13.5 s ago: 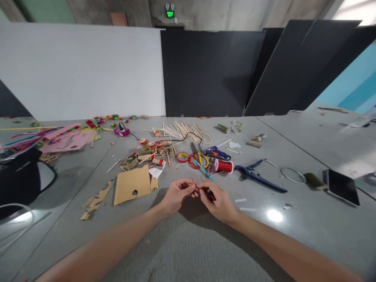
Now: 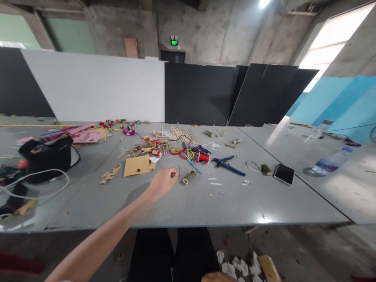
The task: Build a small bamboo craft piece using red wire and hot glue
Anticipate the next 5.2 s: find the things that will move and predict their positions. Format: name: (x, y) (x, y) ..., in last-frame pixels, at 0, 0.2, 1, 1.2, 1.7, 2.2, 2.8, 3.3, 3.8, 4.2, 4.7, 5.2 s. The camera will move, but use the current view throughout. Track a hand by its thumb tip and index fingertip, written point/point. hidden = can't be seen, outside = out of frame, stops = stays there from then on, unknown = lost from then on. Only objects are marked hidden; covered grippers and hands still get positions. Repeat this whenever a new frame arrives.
thin red wire piece: (179, 172) (181, 171) (178, 166) (181, 159) (184, 155) (184, 157) (184, 158) (184, 158) (183, 160) (181, 162) (180, 164) (179, 164)
light blue pen: (192, 164) (192, 164) (192, 164) (192, 164) (192, 164) (192, 164) (192, 164) (192, 164) (192, 164) (188, 158) stops
left hand: (177, 175)/(177, 178) (182, 171)/(178, 172) (178, 165)/(180, 167) (181, 160)/(180, 165) (184, 162)/(185, 164) (184, 164)/(186, 166) stops

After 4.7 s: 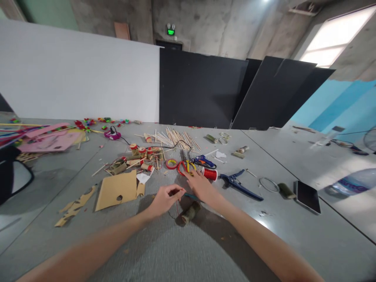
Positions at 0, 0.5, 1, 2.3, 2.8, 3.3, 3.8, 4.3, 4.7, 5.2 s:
red and yellow scissors: (186, 165) (185, 165) (192, 155) (206, 175) (211, 176) (200, 193) (200, 190) (199, 187) stops
right hand: (190, 180)/(184, 173) (188, 175)/(184, 171) (194, 155)/(194, 154) (203, 183)/(205, 184) (200, 182)/(204, 179) (197, 198)/(201, 185) (197, 196)/(202, 183) (198, 193)/(204, 180) stops

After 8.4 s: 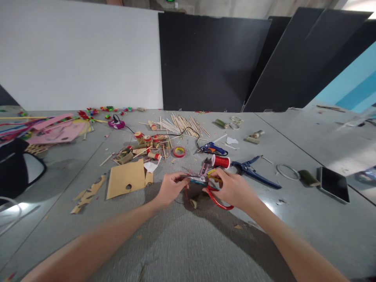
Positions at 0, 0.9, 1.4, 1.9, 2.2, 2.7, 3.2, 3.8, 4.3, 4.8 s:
red and yellow scissors: (210, 186) (209, 186) (212, 181) (240, 156) (242, 157) (245, 160) (257, 163) stops
left hand: (189, 179)/(191, 182) (188, 179)/(188, 186) (191, 175)/(190, 183) (191, 175)/(190, 182) (191, 176)/(191, 182) (189, 174)/(191, 174) (187, 172)/(191, 171) (186, 172)/(190, 171) (187, 172)/(190, 171) (187, 171)/(190, 178)
right hand: (207, 188)/(212, 177) (207, 188)/(215, 180) (212, 181)/(219, 180) (239, 158)/(244, 154) (240, 158)/(244, 157) (249, 155)/(250, 155) (229, 142)/(226, 147) (217, 139)/(213, 141) (217, 135)/(212, 136) (209, 150)/(214, 148)

